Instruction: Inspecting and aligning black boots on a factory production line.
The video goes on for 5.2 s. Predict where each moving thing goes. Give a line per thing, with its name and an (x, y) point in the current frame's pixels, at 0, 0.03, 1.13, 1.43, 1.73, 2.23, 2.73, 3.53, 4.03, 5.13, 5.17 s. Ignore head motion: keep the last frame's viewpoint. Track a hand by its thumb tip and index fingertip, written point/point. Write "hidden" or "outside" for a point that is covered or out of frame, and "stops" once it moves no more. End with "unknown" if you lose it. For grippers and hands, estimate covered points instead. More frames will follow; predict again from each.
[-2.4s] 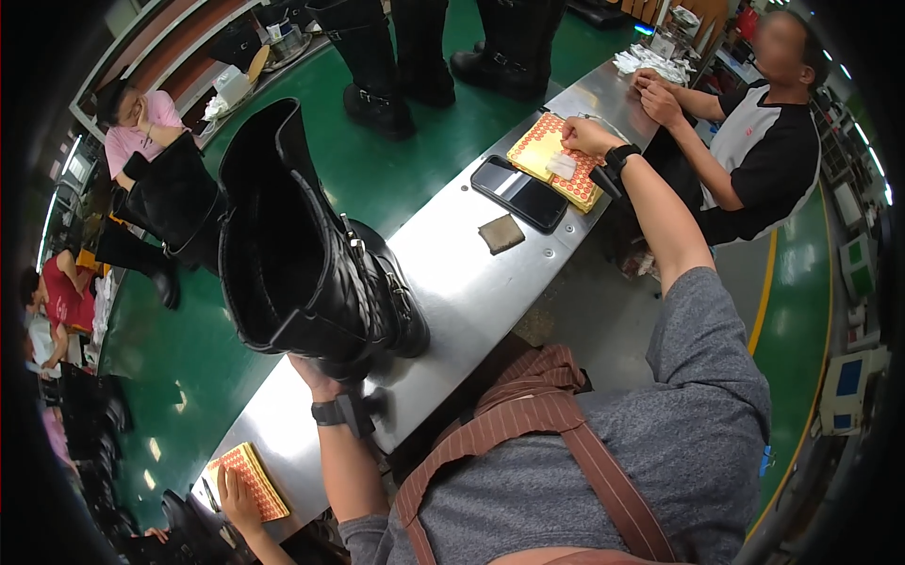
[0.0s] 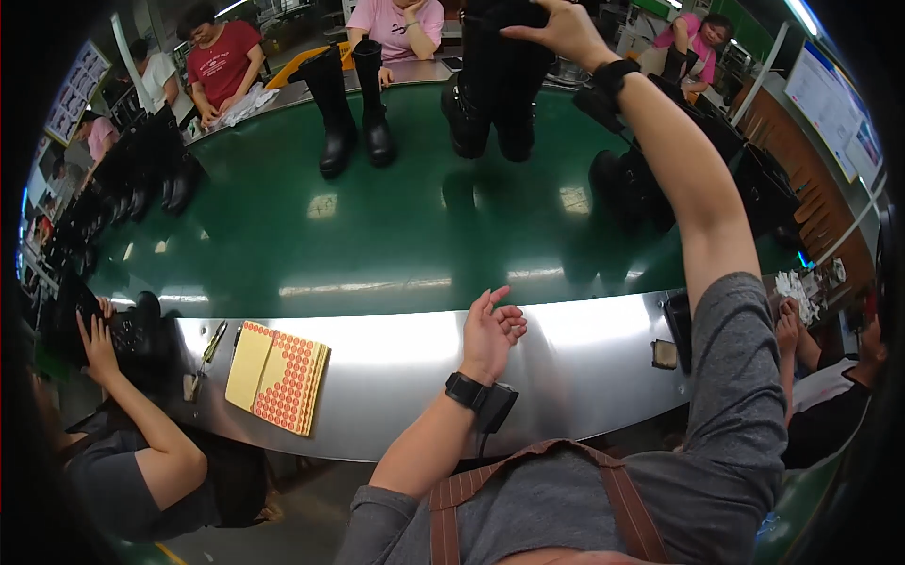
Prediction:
pair of tall black buckled boots: (492, 85) (491, 81) (469, 90) stops
pair of tall black buckled boots: (643, 167) (643, 167) (647, 157) (627, 148) (505, 144) (372, 237) (441, 408) stops
pair of tall black buckled boots: (754, 191) (754, 191) (754, 191) (754, 191) (754, 191) (754, 191) (754, 191) (718, 195) (585, 365) (450, 295) (454, 289)
left hand: (484, 291)/(509, 289) (487, 293)/(511, 291) (498, 297)/(510, 293) (504, 295)/(516, 292) (506, 294)/(517, 292) (506, 296)/(516, 292) (497, 300)/(506, 295) (536, 306)/(526, 294) (537, 348)/(507, 274) (421, 309)/(415, 281) (422, 309)/(416, 281)
right hand: (510, 34)/(529, 1) (500, 40)/(521, 4) (674, 137)/(690, 116) (630, 100)/(653, 91) (542, 21)/(570, 22) (308, 126)/(357, 105) (731, 150)/(753, 120) (752, 158)/(755, 140) (739, 374)/(712, 298) (717, 319)/(718, 315) (717, 319)/(718, 315)

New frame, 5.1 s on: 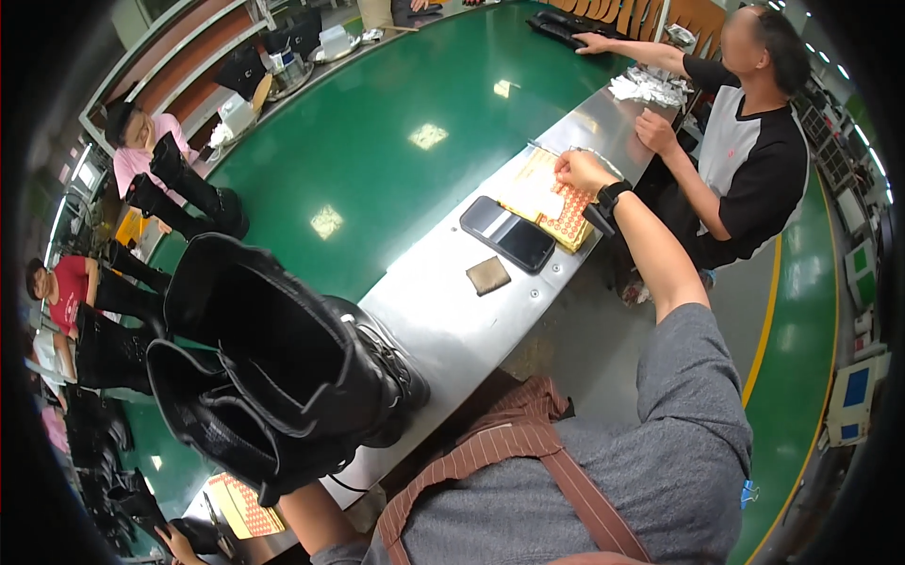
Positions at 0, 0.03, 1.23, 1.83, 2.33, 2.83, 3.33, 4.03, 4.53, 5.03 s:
pair of tall black buckled boots: (283, 367) (282, 361) (248, 352) (217, 480) (230, 513) (246, 391) (348, 281) (322, 324) (317, 323) (330, 321)
small round red sticker: hidden hidden hidden (216, 268) (195, 262) (195, 268) (195, 275) (195, 275) (195, 275) hidden
left hand: (263, 401)/(251, 381) (262, 401)/(250, 381) (219, 387)/(223, 358) (188, 464)/(199, 467) (202, 479)/(213, 480) (228, 432)/(229, 415) (304, 374)/(281, 339) (347, 409)/(324, 400) (374, 416)/(320, 414) (372, 409)/(319, 409)
right hand: (559, 178)/(558, 173) (559, 178)/(558, 172) (546, 148)/(551, 145) (234, 256)/(235, 250) (214, 246)/(214, 242) (328, 351)/(296, 313) (396, 363)/(385, 338) (424, 330)/(421, 310) (420, 370)/(424, 314) (428, 347)/(430, 316)

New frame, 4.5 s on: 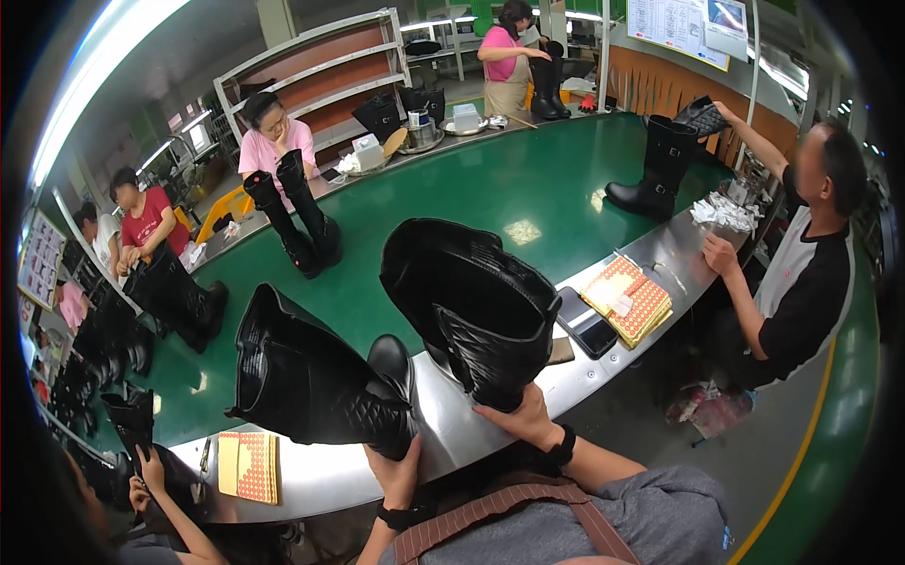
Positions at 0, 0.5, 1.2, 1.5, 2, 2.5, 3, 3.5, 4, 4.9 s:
pair of tall black buckled boots: (403, 346) (416, 347) (407, 337) (398, 324) (401, 324) (397, 349) (357, 454) (372, 475) (354, 420) (354, 408)
left hand: (418, 440)/(369, 422) (421, 432)/(372, 416) (414, 432)/(370, 413) (413, 429)/(368, 408) (417, 432)/(373, 412) (289, 427)/(198, 404) outside outside (278, 423)/(182, 425) (402, 458)/(383, 450)
right hand: (478, 410)/(497, 365) (489, 396)/(499, 371) (483, 396)/(498, 359) (481, 391)/(505, 350) (494, 366)/(514, 333) (443, 414)/(425, 391) (412, 466)/(376, 406) (430, 491)/(386, 389) (417, 429)/(423, 414) (391, 437)/(403, 452)

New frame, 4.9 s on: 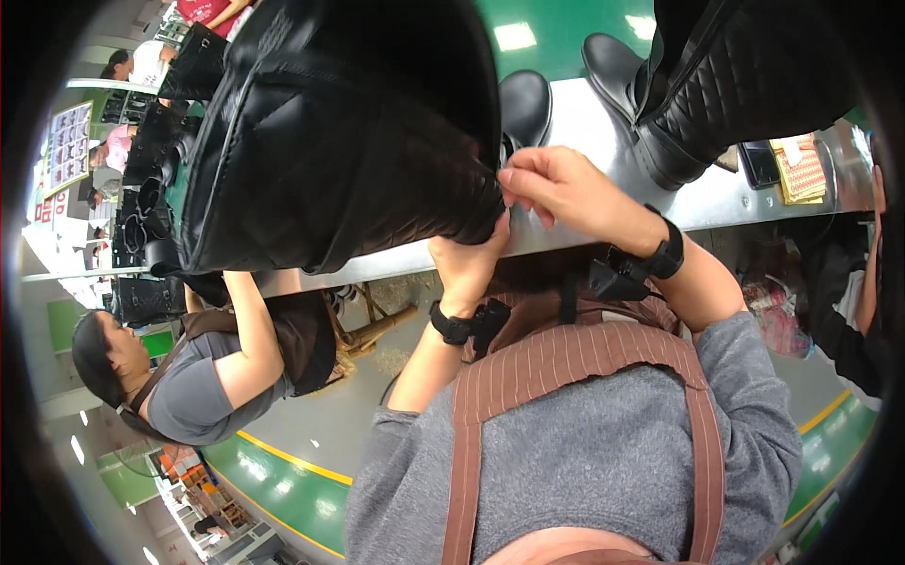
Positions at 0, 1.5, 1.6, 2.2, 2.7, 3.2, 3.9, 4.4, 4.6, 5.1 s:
pair of tall black buckled boots: (452, 134) (545, 94) (545, 94) (553, 97) (550, 64) (521, 76) (511, 50) (507, 51) (510, 52) (513, 70)
left hand: (507, 212)/(483, 197) (530, 223)/(486, 215) (558, 230)/(531, 207) (632, 179)/(621, 197) (679, 127)/(685, 151) (510, 210)/(468, 167) (456, 82)/(477, 69) (455, 90)/(477, 68) (456, 90)/(481, 67) (484, 110)/(481, 88)
right hand: (507, 177)/(517, 203) (683, 160)/(713, 144) (673, 153)/(700, 127) (658, 201)/(662, 172) (647, 205)/(653, 168) (612, 190)/(620, 151) (575, 55)/(547, 51) (582, 60)/(549, 55) (580, 61)/(547, 58) (577, 70)/(562, 36)

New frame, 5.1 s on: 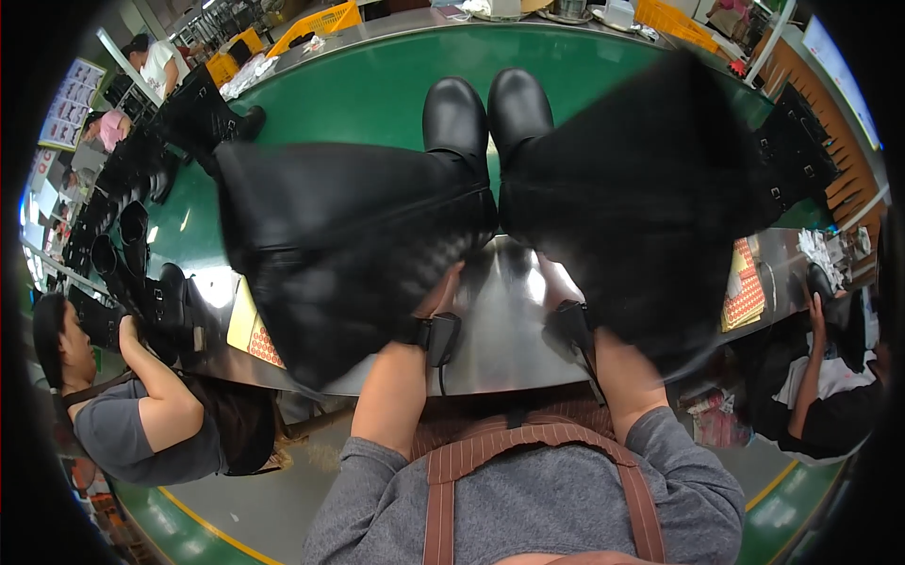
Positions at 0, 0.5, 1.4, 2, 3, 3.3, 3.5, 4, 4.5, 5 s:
pair of tall black buckled boots: (495, 212) (467, 330) (466, 112) (480, 129) (474, 100) (478, 103) (514, 122) (645, 238) (545, 210) (561, 224)
left hand: (465, 253)/(465, 229) (431, 239)/(449, 218) (392, 222)/(432, 197) (400, 213)/(423, 198) (405, 222)/(425, 200) (405, 223)/(436, 198) (451, 230)/(455, 191) (492, 238)/(520, 238) (509, 302)/(490, 215) (506, 310)/(498, 231)
right hand: (556, 229)/(548, 192) (567, 223)/(537, 203) (580, 203)/(532, 198) (578, 197)/(552, 190) (582, 204)/(556, 191) (587, 207)/(549, 189) (547, 234)/(559, 182) (573, 202)/(545, 218) (539, 297)/(546, 224) (663, 224)/(642, 151)

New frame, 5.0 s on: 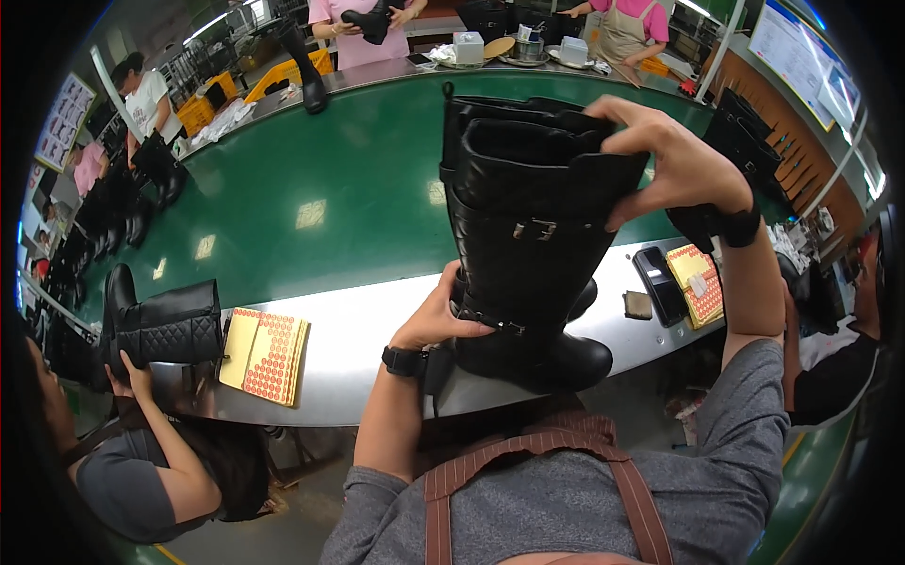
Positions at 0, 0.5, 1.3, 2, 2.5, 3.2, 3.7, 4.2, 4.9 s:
pair of tall black buckled boots: (534, 247) (508, 197) (454, 89) (457, 81) stops
left hand: (491, 331)/(477, 261) (432, 265)/(413, 236) (448, 272)/(449, 275) (447, 260)/(461, 257) (451, 264)/(484, 278) (459, 256)/(490, 265) stops
right hand: (621, 232)/(598, 175) (543, 97)/(553, 83) (464, 54)/(479, 22) (490, 286)/(471, 297) (462, 276)/(453, 290) (472, 264)/(464, 283) stops

